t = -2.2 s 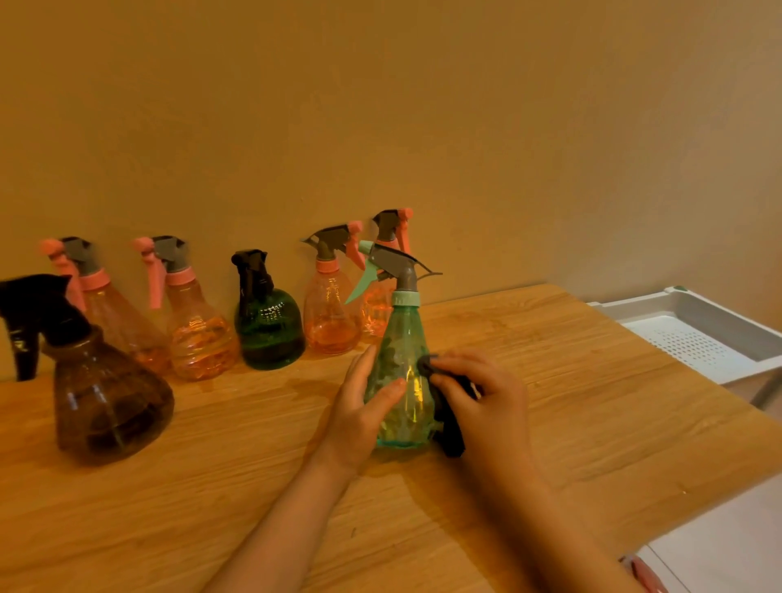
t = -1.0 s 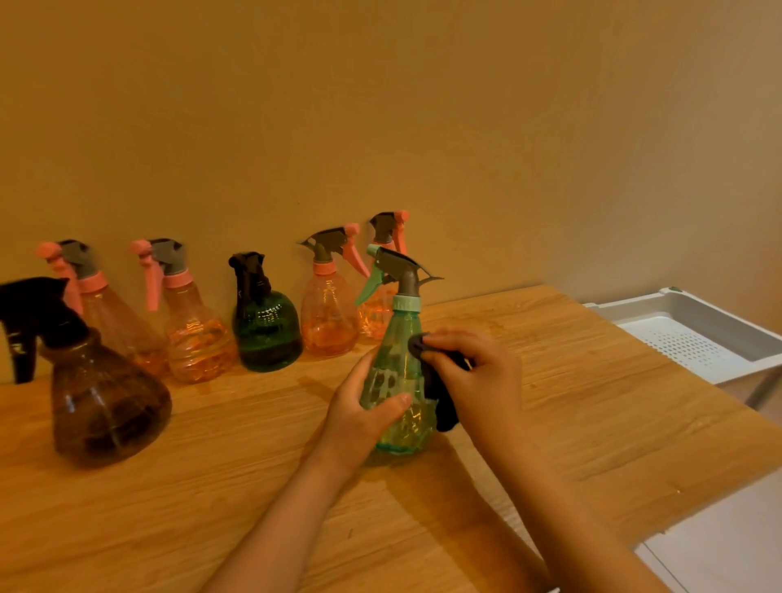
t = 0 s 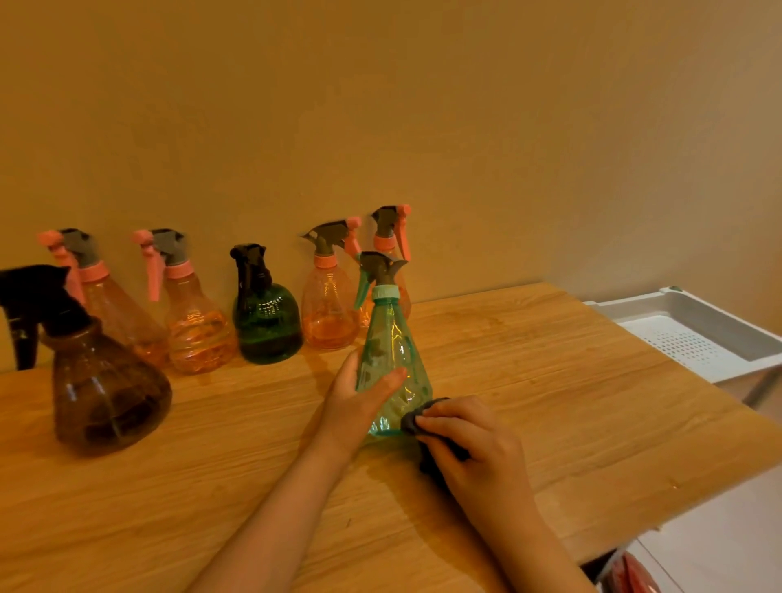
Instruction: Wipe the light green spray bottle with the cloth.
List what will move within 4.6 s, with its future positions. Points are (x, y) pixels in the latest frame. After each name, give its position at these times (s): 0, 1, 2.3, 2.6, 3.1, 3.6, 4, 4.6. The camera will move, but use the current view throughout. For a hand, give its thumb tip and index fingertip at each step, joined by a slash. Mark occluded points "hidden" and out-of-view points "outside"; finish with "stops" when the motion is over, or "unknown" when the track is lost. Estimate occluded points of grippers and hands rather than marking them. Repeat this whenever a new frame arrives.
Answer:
light green spray bottle: (391, 357) (396, 366) (399, 361) (407, 365) (400, 364) (393, 367) (387, 360) (362, 383)
black cloth: (434, 447) (441, 408) (445, 436) (442, 363) (454, 456) (428, 355) (450, 434) (454, 442)
left hand: (415, 370)/(399, 346) (407, 388)/(405, 352) (403, 374)/(404, 340) (411, 383)/(411, 341) (401, 373)/(402, 346) (414, 378)/(400, 350) (407, 365)/(396, 351) (384, 368)/(375, 379)
right hand: (419, 426)/(415, 414) (424, 377)/(423, 362) (431, 404)/(431, 388) (430, 325)/(431, 306) (433, 438)/(428, 423) (411, 321)/(408, 304) (434, 414)/(428, 400) (438, 419)/(433, 402)

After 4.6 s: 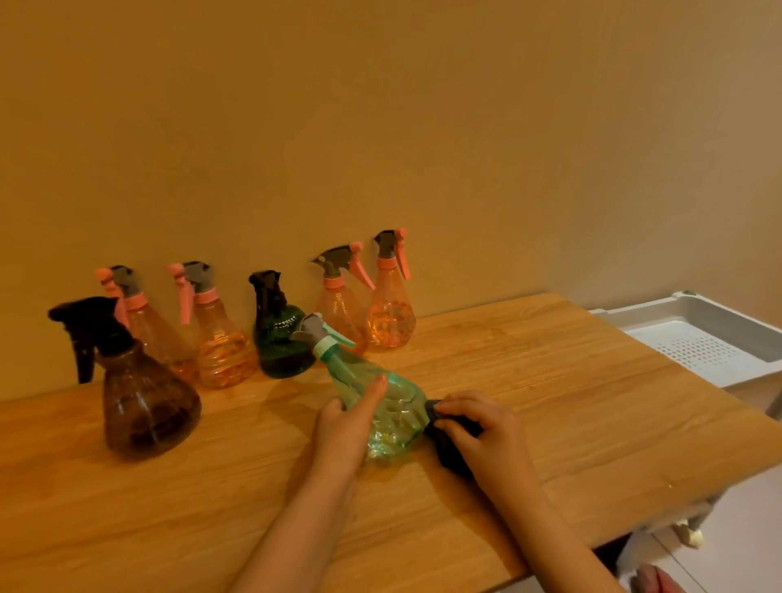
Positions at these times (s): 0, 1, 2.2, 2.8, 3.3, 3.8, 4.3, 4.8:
light green spray bottle: (367, 391) (368, 427) (379, 385) (377, 385) (374, 388) (369, 384) (367, 386) (378, 399)
black cloth: (450, 443) (442, 446) (457, 429) (442, 390) (436, 389) (433, 408) (437, 425) (448, 451)
left hand: (385, 376)/(379, 388) (367, 410)/(364, 427) (408, 421)/(377, 346) (399, 405)/(367, 344) (403, 414)/(368, 332) (400, 411)/(366, 332) (398, 408)/(363, 332) (409, 430)/(385, 344)
right hand: (435, 422)/(429, 405) (431, 423)/(425, 407) (451, 397)/(450, 385) (417, 350)/(407, 336) (414, 361)/(401, 347) (413, 373)/(404, 366) (422, 388)/(410, 369) (432, 412)/(421, 388)

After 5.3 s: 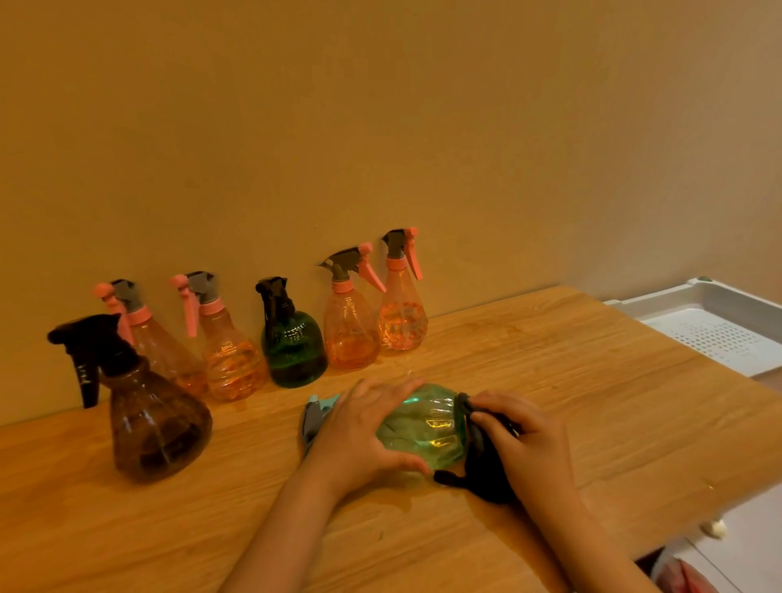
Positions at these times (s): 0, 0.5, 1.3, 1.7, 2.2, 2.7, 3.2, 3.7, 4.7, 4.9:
light green spray bottle: (407, 427) (395, 428) (399, 401) (417, 400) (406, 395) (411, 395) (420, 398) stops
black cloth: (484, 459) (482, 443) (468, 444) (470, 438) (437, 358) (438, 364) (439, 365) (437, 362) (436, 352) (426, 353)
left hand: (446, 472)/(437, 373) (353, 413)/(329, 414) (435, 409)/(373, 360) (449, 411)/(405, 348) (428, 382)/(411, 352) (435, 389)/(415, 348) (432, 402)/(417, 346) (433, 389)/(410, 337) (447, 407)/(403, 345) (452, 406)/(409, 340)
right hand: (471, 416)/(464, 394) (473, 396)/(470, 388) (450, 406)/(446, 396) (453, 403)/(449, 382) (424, 328)/(418, 319) (426, 329)/(416, 317) (430, 338)/(422, 325) (432, 338)/(427, 323) (433, 339)/(427, 323) (416, 333)/(414, 321)

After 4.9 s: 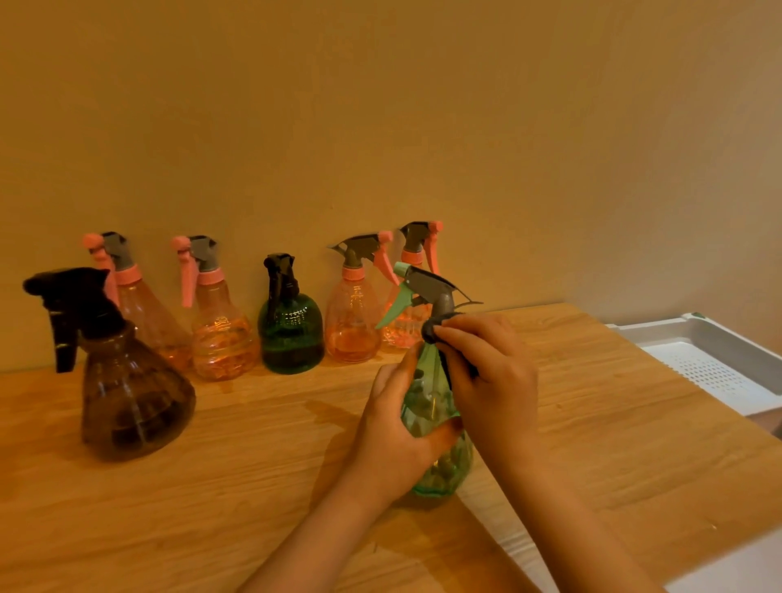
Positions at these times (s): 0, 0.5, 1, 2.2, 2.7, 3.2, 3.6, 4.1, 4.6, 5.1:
light green spray bottle: (431, 403) (436, 405) (428, 401) (441, 404) (452, 408) (450, 411) (441, 410) (428, 408) (419, 399) (415, 391)
black cloth: (447, 357) (462, 372) (468, 413) (481, 358) (474, 330) (496, 322) (499, 330) (490, 343) (490, 381) (500, 344)
left hand: (465, 416)/(431, 341) (469, 419)/(435, 343) (453, 412)/(416, 341) (476, 419)/(434, 339) (481, 424)/(444, 342) (477, 428)/(443, 347) (456, 423)/(429, 351) (448, 430)/(421, 356) (423, 423)/(412, 359) (440, 423)/(403, 348)
right hand: (439, 334)/(438, 321) (455, 333)/(451, 321) (454, 377)/(449, 357) (477, 328)/(456, 321) (468, 316)/(443, 308) (482, 275)/(458, 270) (487, 280)/(468, 271) (489, 298)/(477, 291) (491, 326)/(476, 320) (500, 299)/(491, 285)

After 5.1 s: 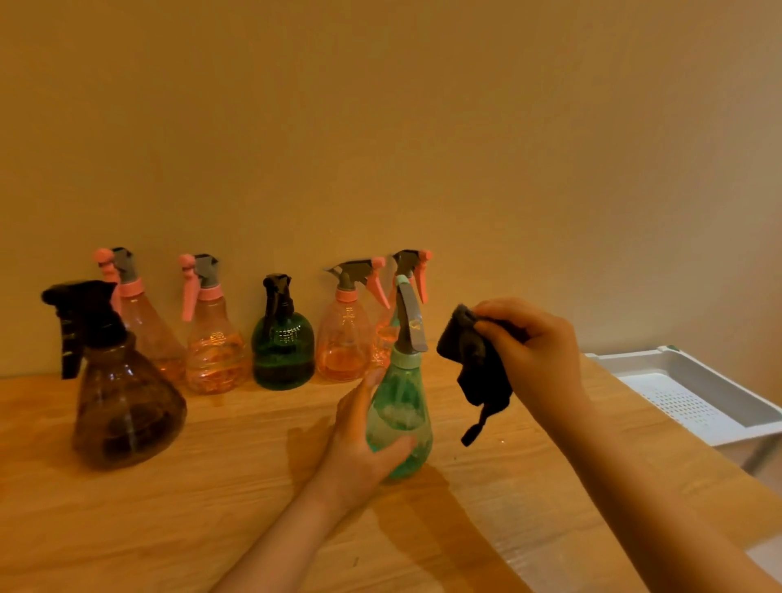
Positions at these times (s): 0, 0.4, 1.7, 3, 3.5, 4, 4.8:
light green spray bottle: (400, 410) (398, 417) (405, 427) (403, 429) (403, 428) (404, 429) (384, 405)
black cloth: (479, 367) (476, 385) (447, 369) (462, 404) (452, 418) (471, 374) (456, 412)
left hand: (422, 441)/(390, 368) (407, 441)/(405, 394) (415, 447)/(416, 403) (413, 457)/(413, 398) (413, 456)/(412, 399) (415, 464)/(414, 402) (402, 435)/(389, 378)
right hand: (481, 325)/(471, 313) (478, 346)/(467, 336) (453, 337)/(439, 326) (465, 369)/(448, 360) (448, 378)/(433, 367) (472, 335)/(456, 330) (452, 369)/(443, 360)

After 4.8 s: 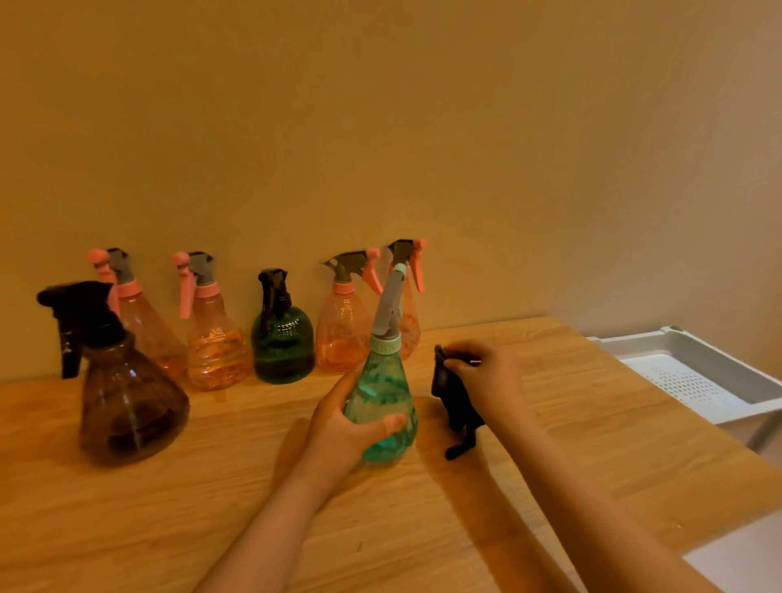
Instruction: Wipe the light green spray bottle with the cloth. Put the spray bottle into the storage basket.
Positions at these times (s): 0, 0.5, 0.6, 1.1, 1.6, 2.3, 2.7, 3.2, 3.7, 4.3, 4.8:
light green spray bottle: (382, 394) (382, 389) (384, 390) (379, 388) (367, 390) (378, 406) (385, 409) (403, 399) (499, 319) outside (768, 245)
black cloth: (456, 399) (433, 419) (462, 414) stops
brown spray bottle with black trigger: (126, 386) (126, 386) (126, 386) (126, 386) (133, 382) (258, 418) (269, 416) (319, 413) (440, 311) (779, 216) (702, 257)
left hand: (402, 422)/(386, 368) (404, 412)/(382, 359) (403, 401)/(381, 356) (225, 421)/(188, 391) (171, 372)/(101, 369) (265, 421)/(243, 359) (296, 406)/(263, 377) (337, 381)/(329, 364) (460, 297)/(451, 279) outside/(766, 182) (716, 247)/(688, 234)
right hand: (451, 357)/(441, 348) (426, 395)/(415, 381) (431, 376)/(421, 358) (347, 397)/(378, 353) (333, 411)/(371, 362) (348, 420)/(380, 373) (351, 424)/(383, 371) (377, 395)/(391, 355) (479, 318)/(492, 288) outside (738, 243)/(745, 226)

